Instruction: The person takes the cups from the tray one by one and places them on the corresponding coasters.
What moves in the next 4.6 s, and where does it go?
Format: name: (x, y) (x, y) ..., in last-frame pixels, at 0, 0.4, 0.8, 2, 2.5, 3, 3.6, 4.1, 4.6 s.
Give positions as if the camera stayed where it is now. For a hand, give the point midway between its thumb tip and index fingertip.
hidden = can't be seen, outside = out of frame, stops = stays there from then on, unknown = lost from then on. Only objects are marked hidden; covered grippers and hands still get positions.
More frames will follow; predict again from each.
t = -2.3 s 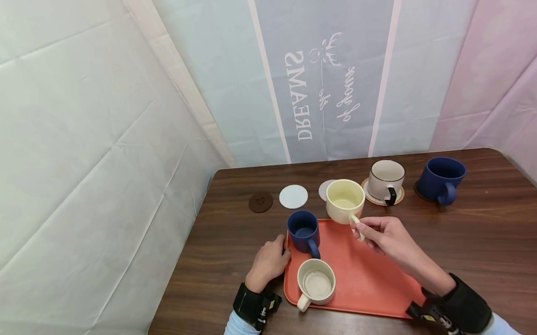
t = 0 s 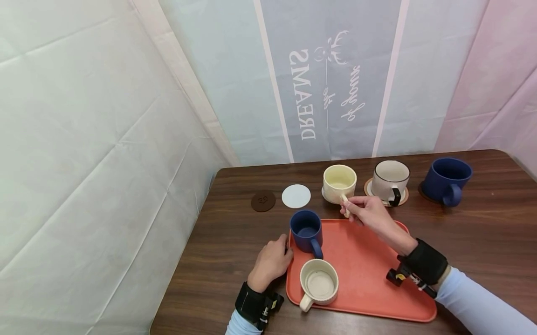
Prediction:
left hand: (294, 251) (294, 250) (294, 250) (294, 250) (294, 251) (296, 246) (323, 257) (316, 256) (312, 255)
right hand: (349, 205) (347, 201) (345, 202) (343, 202) (349, 204) (378, 235) (409, 262) (409, 258) (420, 249)

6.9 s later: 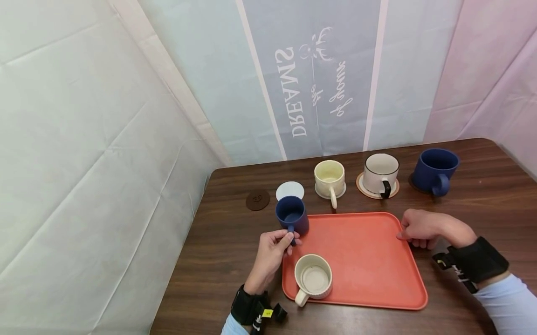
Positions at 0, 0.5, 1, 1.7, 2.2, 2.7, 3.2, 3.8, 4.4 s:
small navy blue mug: (292, 215) (287, 207) (284, 196) (284, 190) (283, 186) (285, 184) stops
left hand: (300, 238) (295, 227) (293, 216) (292, 207) (291, 202) (291, 200) stops

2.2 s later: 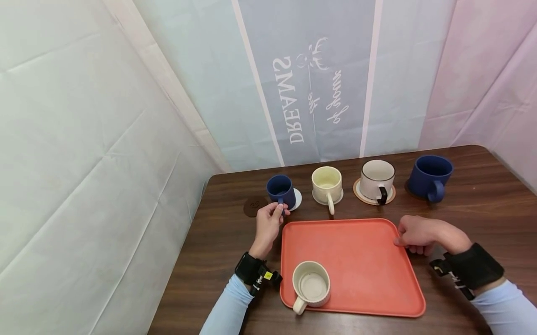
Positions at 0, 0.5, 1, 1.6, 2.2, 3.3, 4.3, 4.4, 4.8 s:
speckled beige cup: (311, 283) (311, 283) (311, 283) (311, 283) (311, 283) (311, 283) (313, 281) (314, 278) (311, 264)
left hand: (288, 208) (289, 206) (291, 203) (290, 204) (291, 202) (296, 289) (310, 311) (309, 308) (310, 294)

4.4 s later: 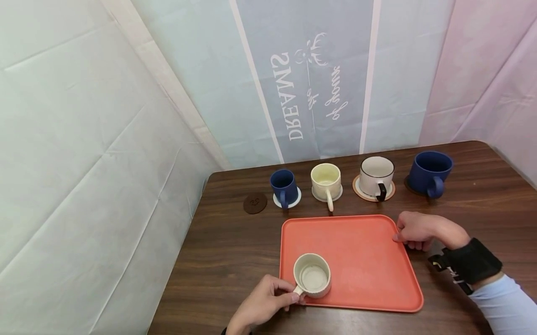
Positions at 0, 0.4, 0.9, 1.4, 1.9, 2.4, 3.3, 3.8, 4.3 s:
speckled beige cup: (312, 274) (310, 260) (309, 259) (311, 253) (300, 240) (288, 224) (266, 211) (257, 207) (250, 202)
left hand: (307, 304) (308, 290) (310, 287) (312, 283) (307, 267) (295, 249) (272, 230) (262, 225) (255, 218)

